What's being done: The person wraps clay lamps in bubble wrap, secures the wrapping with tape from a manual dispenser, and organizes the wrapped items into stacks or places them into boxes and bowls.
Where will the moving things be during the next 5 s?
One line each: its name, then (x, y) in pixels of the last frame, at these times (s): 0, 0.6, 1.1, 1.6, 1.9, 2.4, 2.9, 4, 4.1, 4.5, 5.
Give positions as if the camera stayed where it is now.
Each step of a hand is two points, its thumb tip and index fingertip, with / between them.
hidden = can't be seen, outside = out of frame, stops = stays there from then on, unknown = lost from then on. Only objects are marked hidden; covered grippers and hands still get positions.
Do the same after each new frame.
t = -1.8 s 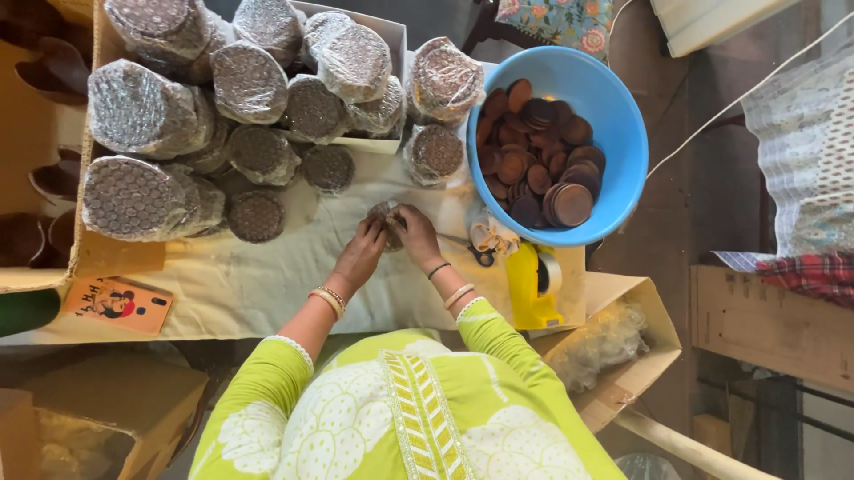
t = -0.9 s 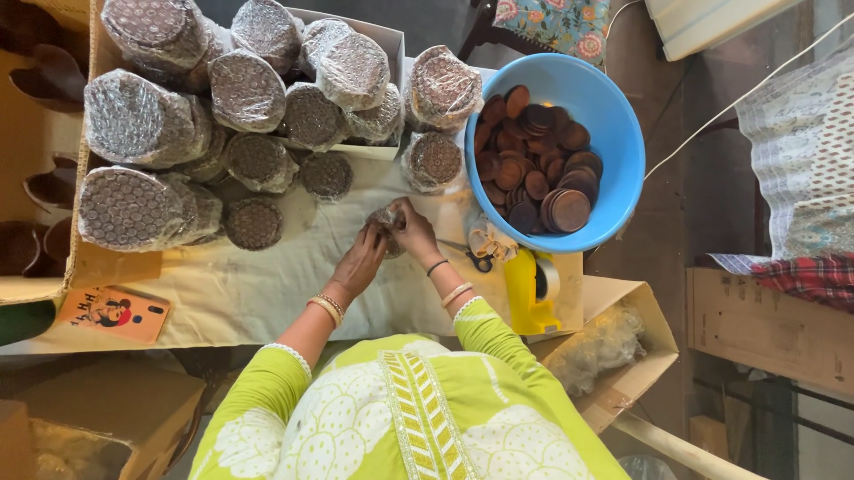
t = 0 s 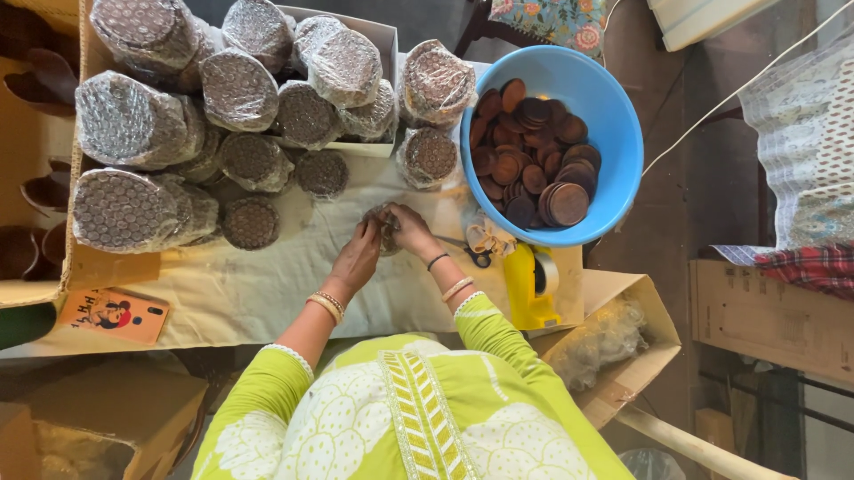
bubble-wrapped clay lamp: (383, 227) (384, 226) (381, 229) (383, 226) (387, 232) (400, 237) stops
left hand: (369, 250)/(374, 227) (374, 239)/(377, 223) (364, 226)/(366, 212) (368, 241)/(372, 226) (371, 240)/(373, 231) (388, 250)/(386, 240) (391, 250)/(390, 243) (390, 247)/(389, 240) (390, 246)/(389, 239) (388, 244)/(396, 229) (387, 238)/(389, 230)
right hand: (394, 230)/(385, 216) (390, 238)/(383, 225) (371, 252)/(375, 231) (376, 243)/(380, 235) (399, 238)/(404, 229) (397, 254)/(420, 211) (422, 233)/(421, 218) (403, 262)/(415, 219) (405, 262)/(416, 220) (471, 280)/(478, 262) (557, 312)/(558, 308)

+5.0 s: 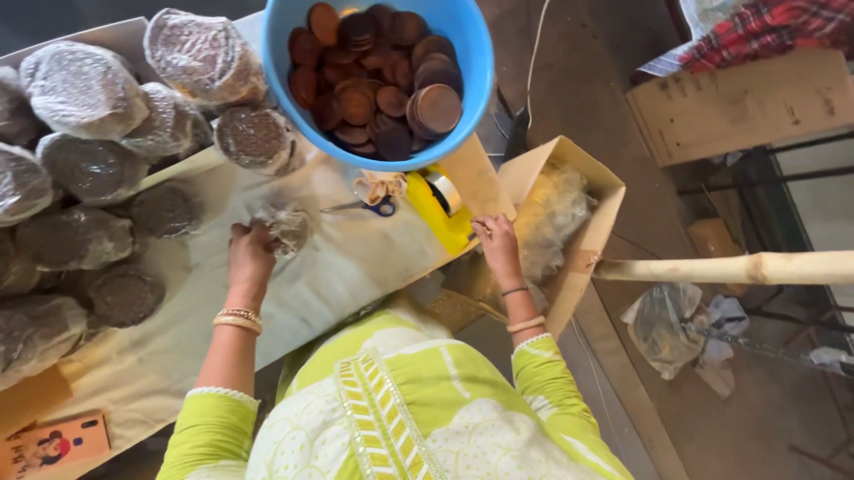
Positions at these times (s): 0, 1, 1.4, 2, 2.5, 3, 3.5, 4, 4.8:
right hand: (476, 225)/(476, 220) (483, 232)/(487, 228) (484, 236)/(486, 232) (466, 273)/(468, 269) (329, 261)/(331, 256) (287, 253)/(285, 245) (285, 252)/(280, 240) (287, 248)/(281, 236) (322, 219)/(318, 201)

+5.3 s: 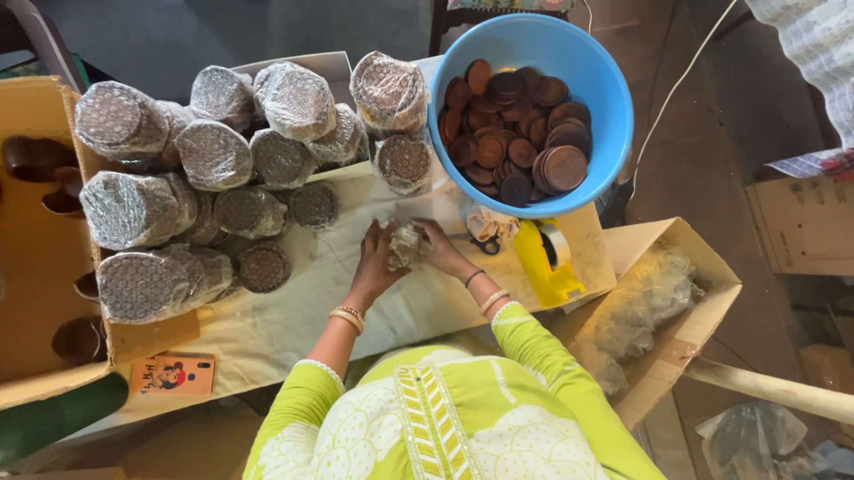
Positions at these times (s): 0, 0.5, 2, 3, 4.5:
bubble-wrapped clay lamp: (404, 244) (396, 256) (264, 265) (272, 267) (244, 260)
brown clay bowl: (87, 285) (87, 285) (87, 285) (87, 285) (141, 269)
left hand: (410, 272)/(392, 222) (368, 242)/(401, 245) (240, 282)/(234, 283) (258, 290)/(253, 296) (118, 239)/(124, 239)
right hand: (410, 255)/(412, 221) (413, 235)/(396, 227) (413, 278)/(407, 264) (418, 277)/(411, 265) (434, 275)/(428, 259)

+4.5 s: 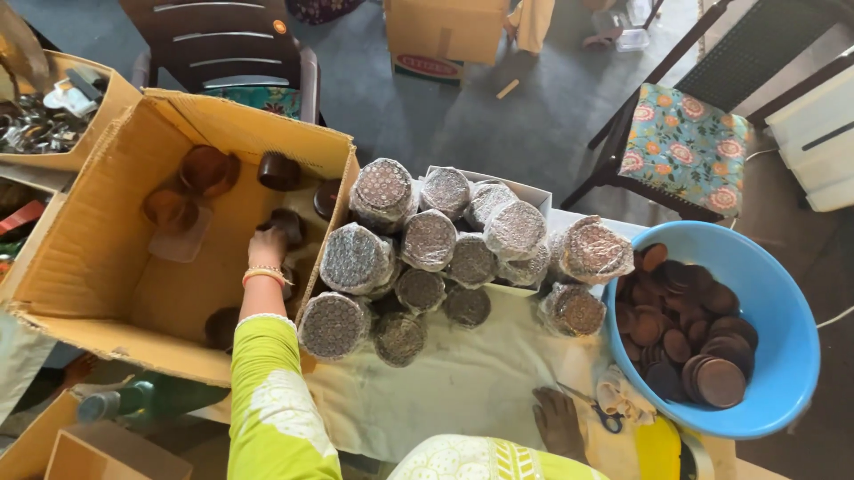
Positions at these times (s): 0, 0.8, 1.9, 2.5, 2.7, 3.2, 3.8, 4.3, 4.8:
brown clay bowl: (276, 267) hidden (517, 360) (505, 373) (520, 376) (523, 356) (520, 378) (524, 374) (513, 373)
white wiping cloth: (623, 396) (623, 396) (549, 353) (537, 377) (552, 363) (559, 356) (529, 377) (536, 373) (539, 398)
left hand: (278, 237)/(280, 238) (243, 305)/(260, 305) (505, 342)/(531, 350) (512, 335)/(502, 365) (517, 334)/(508, 362) (528, 355)/(527, 334) (512, 358)/(540, 343) (528, 374)/(540, 340) (509, 368)/(531, 336)
right hand: (535, 409)/(536, 390) (526, 387)/(527, 371) (528, 376)/(546, 353) (539, 363)/(525, 355) (582, 354)/(555, 343) (576, 347)/(557, 336) (524, 397)/(524, 376) (530, 389)/(532, 375) (545, 406)/(539, 405)

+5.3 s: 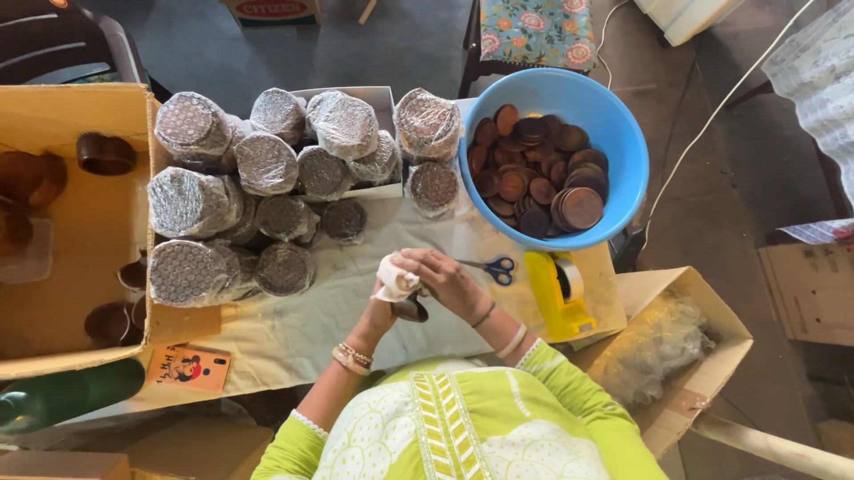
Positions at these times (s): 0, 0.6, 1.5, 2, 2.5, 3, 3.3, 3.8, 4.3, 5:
brown clay bowl: (407, 297) (414, 279) (436, 268) (419, 269) (433, 274) (440, 293) (423, 271) (391, 262) (410, 255) (406, 250)
white wiping cloth: (395, 277) (431, 255) (437, 291) (441, 289) (461, 270) (456, 272) (459, 309) (494, 306) stops
left hand: (391, 272)/(406, 261) (412, 287)/(410, 248) (416, 263)/(420, 238) (385, 260)/(409, 239) (399, 246)/(429, 242) (427, 281)/(431, 266) (397, 267)/(403, 254) (376, 264)/(367, 246) (407, 264)/(407, 248) (490, 207)/(504, 179)
right hand: (412, 281)/(393, 260) (424, 275)/(416, 268) (422, 291)/(438, 285) (448, 312)/(439, 301) (451, 263)/(442, 238) (449, 267)/(439, 262) (459, 294)/(456, 281) (482, 292)/(487, 267) (474, 298)/(480, 273) (469, 303)/(476, 276)

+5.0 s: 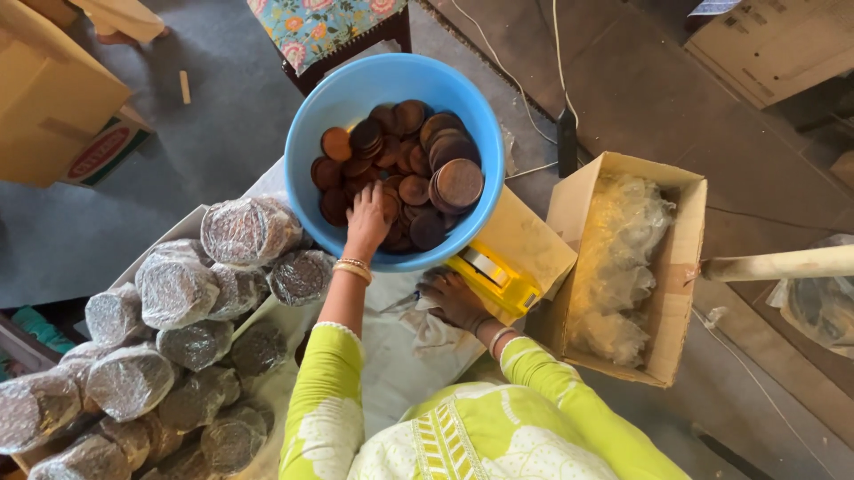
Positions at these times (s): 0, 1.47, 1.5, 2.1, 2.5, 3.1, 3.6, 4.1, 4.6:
round brown clay lid: hidden hidden hidden hidden hidden (379, 229) (389, 247) (327, 336) (319, 344)
small brown clay lid: hidden (341, 215) (341, 215) (363, 219) hidden hidden hidden hidden hidden
left hand: (387, 214)/(379, 181) (352, 215)/(340, 204) (354, 216)/(341, 204) (357, 222)/(353, 203) (408, 252)/(392, 237) (379, 217)/(372, 216) (366, 244)/(373, 242) (313, 351)/(307, 347) (299, 350)/(297, 338)

